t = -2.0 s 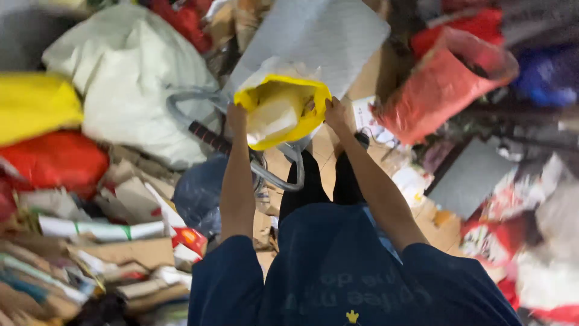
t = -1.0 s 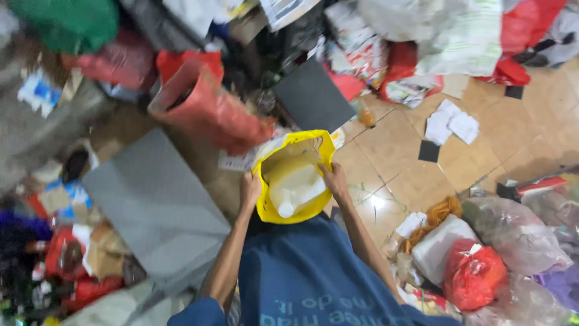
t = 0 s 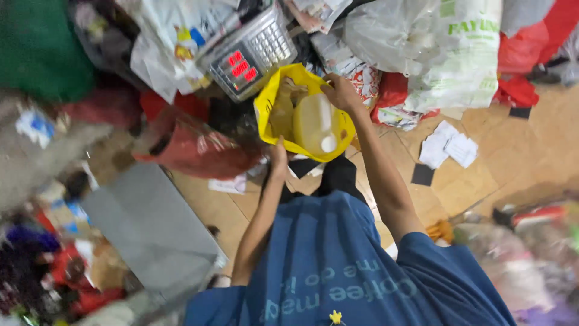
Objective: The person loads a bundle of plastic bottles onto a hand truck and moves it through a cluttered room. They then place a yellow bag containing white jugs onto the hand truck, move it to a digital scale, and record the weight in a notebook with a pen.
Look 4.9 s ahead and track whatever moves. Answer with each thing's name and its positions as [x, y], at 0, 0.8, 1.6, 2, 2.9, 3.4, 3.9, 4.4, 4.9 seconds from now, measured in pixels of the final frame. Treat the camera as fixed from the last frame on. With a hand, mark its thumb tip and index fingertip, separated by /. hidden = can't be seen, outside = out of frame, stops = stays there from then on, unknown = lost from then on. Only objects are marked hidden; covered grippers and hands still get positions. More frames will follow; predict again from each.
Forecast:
left hand: [282, 136]/[284, 135] [268, 141]/[271, 147] [264, 143]/[265, 157] [253, 137]/[243, 135] [280, 87]/[264, 69] [276, 76]/[254, 50] [274, 80]/[257, 49] [276, 73]/[258, 50] [279, 74]/[260, 54]
right hand: [323, 88]/[326, 81] [329, 86]/[330, 80] [338, 88]/[340, 79] [312, 87]/[318, 58] [281, 84]/[272, 52] [278, 72]/[274, 42] [281, 65]/[268, 32] [283, 74]/[272, 49] [283, 66]/[270, 36]

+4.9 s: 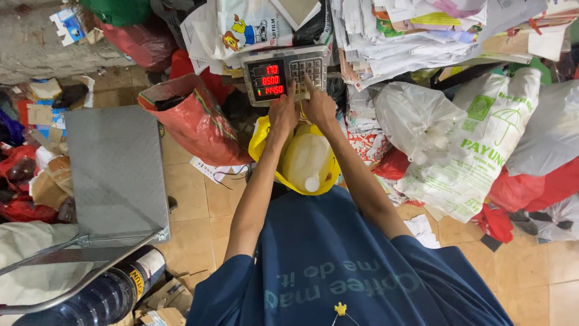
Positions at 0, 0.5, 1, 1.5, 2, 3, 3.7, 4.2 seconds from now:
grey-covered lined notebook: [297, 10] [297, 10] [297, 10] [297, 10] [297, 10] [297, 10] [289, 15] [288, 111]
left hand: [298, 104]/[291, 79] [300, 108]/[291, 78] [296, 109]/[291, 78] [297, 110]/[291, 79] [298, 111]/[292, 79] [297, 107]/[293, 85] [277, 5]/[274, 7] [267, 120]/[273, 111]
right hand: [304, 99]/[306, 70] [305, 101]/[305, 75] [297, 94]/[295, 70] [307, 102]/[304, 82] [307, 100]/[302, 79] [307, 91]/[305, 70] [291, 17]/[303, 6] [303, 126]/[305, 103]

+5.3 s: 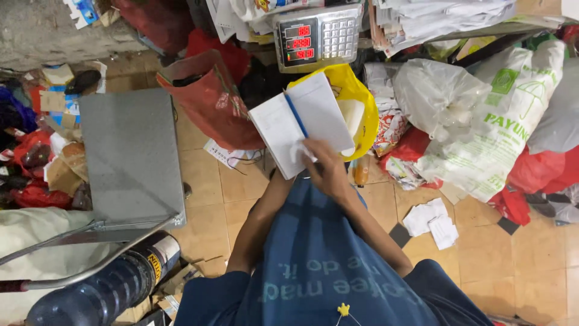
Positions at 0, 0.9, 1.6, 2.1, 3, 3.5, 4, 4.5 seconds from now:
grey-covered lined notebook: [301, 123] [310, 147] [330, 160] [350, 181] [408, 175] [410, 163] [398, 163] [392, 163]
blue pencil: [296, 114] [309, 155] [335, 174] [361, 195] [464, 180] [463, 165] [450, 157] [441, 161]
left hand: [289, 123]/[307, 117] [276, 151]/[299, 137] [295, 168]/[313, 148] [310, 187]/[328, 176] [362, 203]/[376, 186] [369, 193]/[385, 178] [359, 192]/[375, 175] [354, 190]/[370, 178]
right hand: [306, 154]/[304, 138] [295, 153]/[308, 144] [327, 162]/[322, 154] [325, 170]/[337, 175] [395, 162]/[414, 165] [395, 153]/[415, 156] [385, 152]/[405, 155] [377, 150]/[398, 154]

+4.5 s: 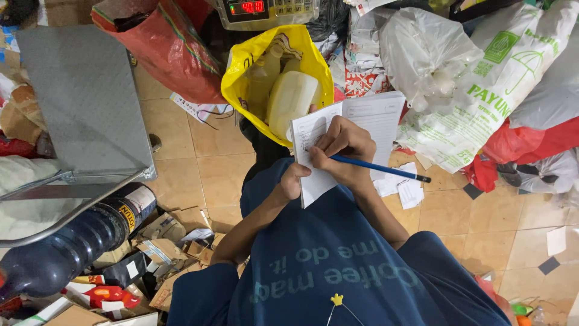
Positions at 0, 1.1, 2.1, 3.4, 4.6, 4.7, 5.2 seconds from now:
grey-covered lined notebook: [346, 147] [340, 150] [340, 153] [335, 157] [330, 160] [328, 161] [340, 172]
blue pencil: [375, 168] [371, 172] [373, 174] [367, 188] [364, 198] [373, 209] [377, 205]
left hand: [305, 171]/[325, 158] [299, 169]/[319, 158] [300, 173]/[323, 160] [289, 179]/[317, 155] [283, 179]/[310, 158] [281, 179]/[309, 158] [293, 183]/[319, 168]
right hand: [310, 148]/[332, 155] [312, 150]/[332, 159] [315, 152]/[334, 161] [311, 162]/[327, 169] [313, 165]/[329, 175] [322, 167]/[338, 178] [330, 166]/[345, 176]

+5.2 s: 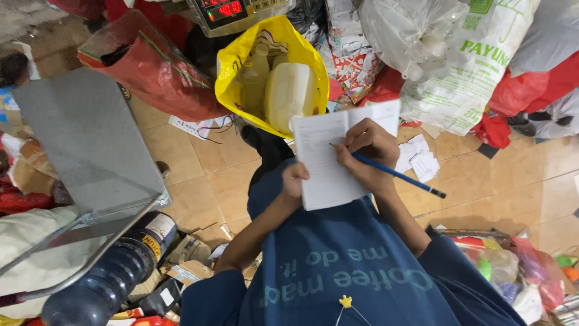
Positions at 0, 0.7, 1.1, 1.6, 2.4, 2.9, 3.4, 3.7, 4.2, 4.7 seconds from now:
grey-covered lined notebook: [346, 154] [341, 143] [345, 143] [330, 136] [322, 143] [323, 144] [324, 143] [323, 146] [324, 148] [327, 149]
blue pencil: [391, 172] [399, 150] [405, 153] [388, 153] [381, 163] [378, 156] [388, 152] [383, 156] [386, 160] [394, 160]
left hand: [302, 175]/[325, 155] [306, 170]/[327, 141] [312, 177]/[329, 148] [291, 168]/[313, 135] [283, 181]/[304, 145] [288, 178]/[308, 150] [289, 176]/[309, 144] [288, 179]/[309, 148] stops
right hand: [335, 145]/[352, 150] [343, 132]/[361, 136] [346, 137]/[366, 139] [327, 136]/[347, 139] [318, 143]/[340, 152] [316, 137]/[340, 144] [327, 133]/[347, 141] [326, 134]/[347, 143] [329, 137]/[348, 146] [338, 136]/[357, 149]

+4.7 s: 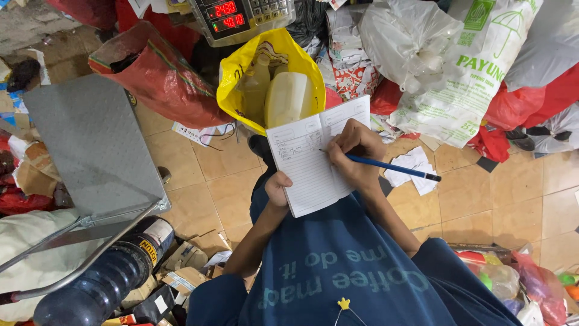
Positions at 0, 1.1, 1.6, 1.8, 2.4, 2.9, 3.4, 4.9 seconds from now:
grey-covered lined notebook: [322, 155] [318, 154] [320, 152] [317, 147] [310, 135] [299, 129] [291, 113] outside
blue pencil: [383, 165] [377, 162] [389, 157] [373, 165] [311, 146] [304, 133] hidden hidden
left hand: [286, 181]/[307, 155] [284, 183]/[305, 154] [283, 175]/[304, 146] [265, 153]/[298, 134] [310, 148]/[305, 128] [277, 134]/[295, 123] [282, 112]/[285, 100] outside
right hand: [330, 141]/[348, 153] [326, 139]/[343, 151] [335, 134]/[350, 145] [324, 135]/[341, 142] [320, 123]/[305, 112] [310, 142]/[308, 125] [311, 140]/[312, 116] outside

